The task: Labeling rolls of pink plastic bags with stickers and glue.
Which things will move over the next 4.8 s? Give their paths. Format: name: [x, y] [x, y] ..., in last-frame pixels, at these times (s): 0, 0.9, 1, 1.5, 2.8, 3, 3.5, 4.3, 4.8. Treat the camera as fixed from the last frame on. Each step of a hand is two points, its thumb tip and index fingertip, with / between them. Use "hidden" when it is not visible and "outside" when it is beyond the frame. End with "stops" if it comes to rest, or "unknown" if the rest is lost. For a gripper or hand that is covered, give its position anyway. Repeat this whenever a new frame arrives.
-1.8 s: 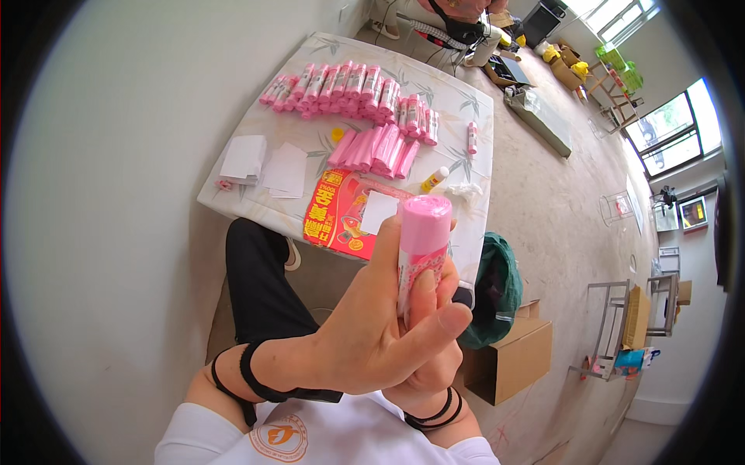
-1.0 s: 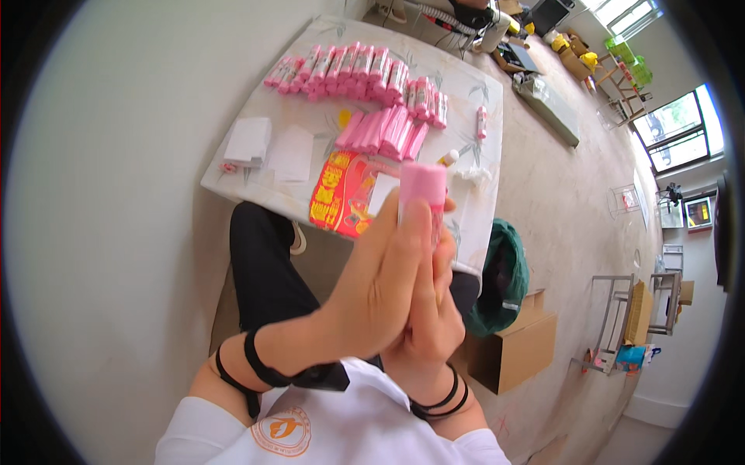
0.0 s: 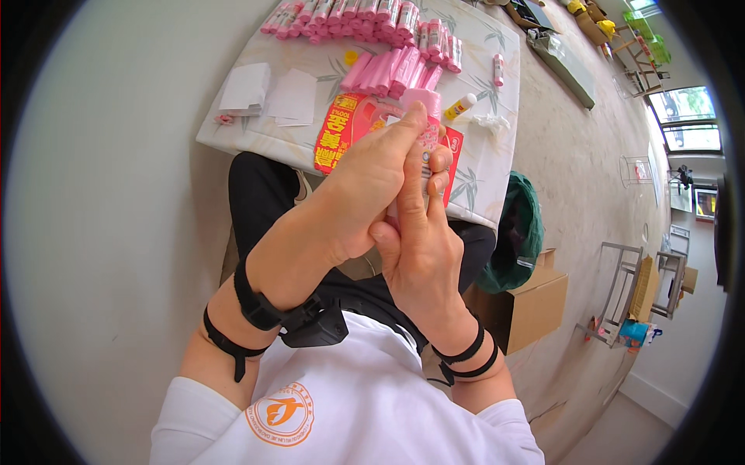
labeled pink bag roll: [419, 145] [392, 194] [394, 195] [397, 224] [380, 221] [373, 222] [371, 218] [376, 224] [359, 207]
left hand: [422, 100]/[442, 135] [375, 132]/[419, 163] [375, 129]/[420, 161] [429, 212]/[427, 184] [416, 189]/[410, 187] [403, 177]/[397, 201] [378, 197]/[401, 193] [356, 172]/[412, 205] [355, 152]/[381, 190]
right hand: [375, 212]/[415, 153] [425, 215]/[400, 207] [394, 224]/[383, 213] [395, 252]/[390, 215] [355, 254]/[374, 223] [352, 255]/[375, 225] [368, 244]/[398, 213] [367, 277]/[363, 252] [350, 259]/[348, 257]

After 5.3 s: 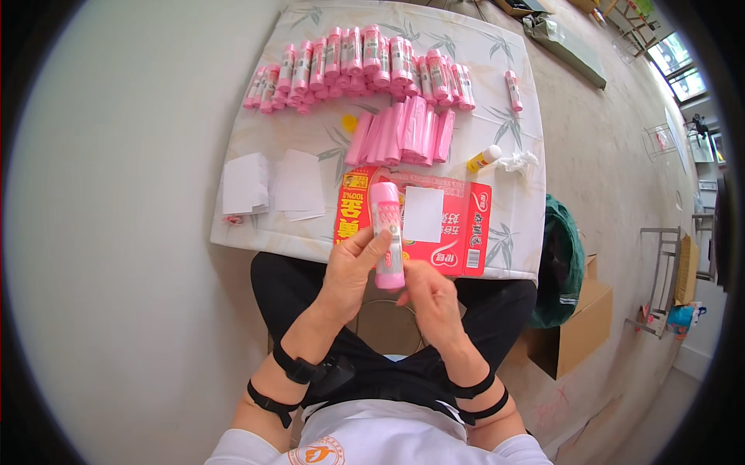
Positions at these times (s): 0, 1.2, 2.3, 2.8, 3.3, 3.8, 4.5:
yellow glue stick: [483, 159] [483, 159] [429, 192] [405, 185] [411, 187] [438, 196] [482, 238]
left hand: [386, 234]/[399, 229] [389, 245]/[389, 231] [419, 256]/[418, 230] [420, 256]/[419, 230] [423, 256]/[419, 230] [420, 252]/[418, 230] [418, 247]/[417, 227]
right hand: [408, 270]/[394, 263] [458, 228]/[463, 220] [439, 205]/[439, 189] [421, 193]/[418, 184] [425, 195]/[425, 184] [448, 204]/[450, 196] [495, 250]/[485, 222]

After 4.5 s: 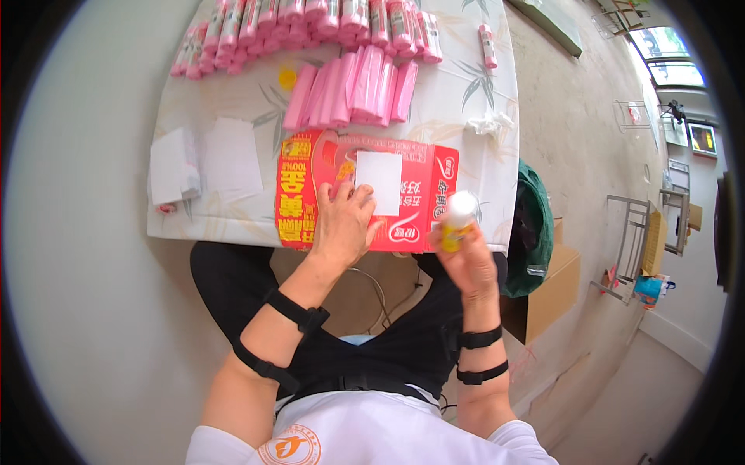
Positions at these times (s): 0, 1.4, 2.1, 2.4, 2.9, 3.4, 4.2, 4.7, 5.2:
yellow glue stick: [456, 221] [457, 70] [456, 78] [458, 90] [454, 96] stops
pink bag roll: hidden hidden hidden hidden [389, 82] [395, 128] [381, 377] [387, 418] [392, 358]
left hand: [377, 221]/[375, 198] [356, 223]/[360, 211] [352, 244]/[358, 232] [366, 261]/[371, 249] [364, 270]/[369, 258] [348, 210]/[359, 191] [374, 378]/[372, 345] [374, 418]/[367, 377] [392, 348]/[389, 331]
right hand: [470, 230]/[457, 194] [394, 85]/[416, 94] [448, 80]/[467, 77] [450, 96]/[468, 85] [372, 96]/[397, 95] [409, 162]/[392, 152] [440, 365]/[438, 357] [428, 408]/[439, 404] [435, 370]/[416, 338]

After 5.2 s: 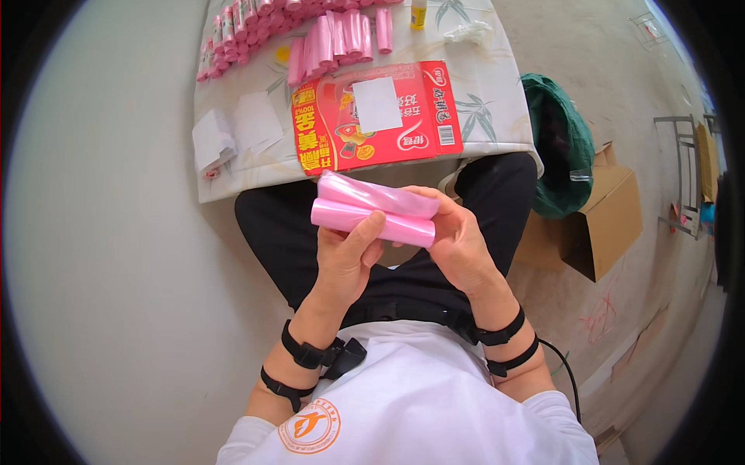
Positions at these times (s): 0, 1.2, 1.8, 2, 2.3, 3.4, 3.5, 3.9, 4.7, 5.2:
pink bag roll: [372, 220] [376, 124] [379, 119] [378, 119] [381, 120] [381, 122] [381, 122] [382, 120] [378, 111] [380, 113]
left hand: [379, 216]/[378, 205] [366, 131]/[361, 123] [371, 123]/[363, 118] [368, 123]/[360, 115] [371, 124]/[365, 114] [370, 128]/[367, 116] [371, 128]/[369, 117] [373, 134]/[370, 116] [367, 118]/[366, 108] [369, 119]/[366, 113]
right hand: [421, 228]/[401, 202] [393, 119]/[400, 129] [398, 112]/[431, 127] [423, 108]/[412, 133] [441, 124]/[422, 135] [431, 122]/[408, 133] [433, 124]/[409, 134] [431, 117]/[407, 128] [394, 115]/[394, 105] [395, 111]/[395, 106]

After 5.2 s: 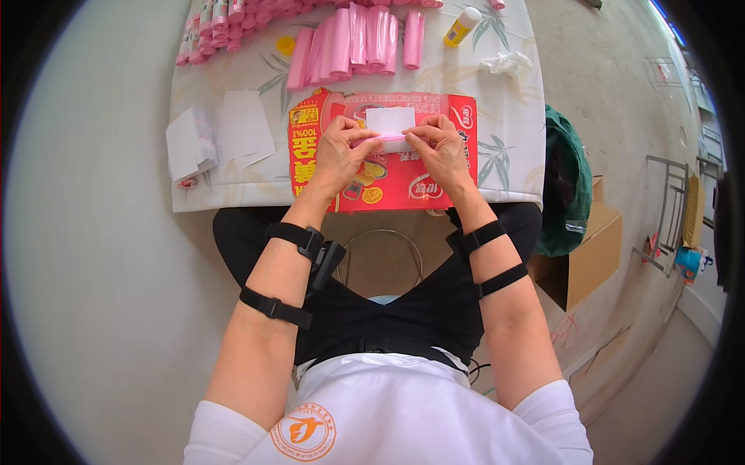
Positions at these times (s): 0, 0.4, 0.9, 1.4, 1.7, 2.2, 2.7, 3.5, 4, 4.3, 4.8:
pink bag roll: [391, 138] [390, 140] [392, 139] [389, 136] [382, 134] [392, 106] [420, 73] [456, 147] [396, 363] [340, 440] [332, 453]
white-backed paper label: [391, 126] [389, 126] [390, 128] [386, 123] [387, 124] [392, 100] [424, 73] [457, 145] [402, 305] [345, 389] [322, 400]
left hand: [377, 143]/[373, 134] [376, 135]/[371, 130] [378, 134]/[368, 129] [362, 129]/[354, 119] [369, 183]/[372, 172] [383, 152]/[365, 118] [395, 190]/[372, 147] [410, 199]/[413, 168] [398, 432]/[377, 310] outside/[346, 389] outside/[342, 419]
right hand: [408, 139]/[409, 132] [407, 131]/[408, 129] [403, 146]/[420, 122] [393, 145]/[395, 125] [399, 146]/[395, 126] [412, 128]/[415, 101] [445, 96]/[445, 70] [469, 167]/[480, 145] [419, 376]/[444, 362] [368, 442]/[381, 447] [358, 451]/[362, 457]

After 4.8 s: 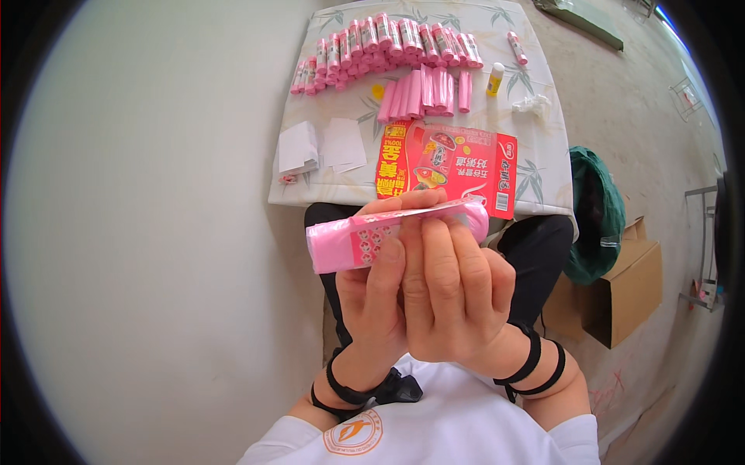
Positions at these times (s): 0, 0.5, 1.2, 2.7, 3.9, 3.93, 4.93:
pink bag roll: [395, 236] [402, 240] [415, 231] [434, 203] [453, 203] [453, 202] [473, 212]
white-backed paper label: [392, 227] [416, 230] [427, 223] [449, 226] [468, 222] [468, 221] [487, 234]
left hand: [389, 250]/[409, 200] [402, 228]/[405, 205] [426, 225]/[413, 203] [415, 191]/[453, 153] [448, 190]/[475, 173] [449, 190]/[474, 173] [459, 190]/[499, 187]
right hand: [413, 258]/[418, 225] [429, 258]/[430, 230] [439, 250]/[449, 257] [473, 250]/[464, 201] [485, 253]/[490, 208] [480, 252]/[491, 209] [487, 263]/[538, 207]

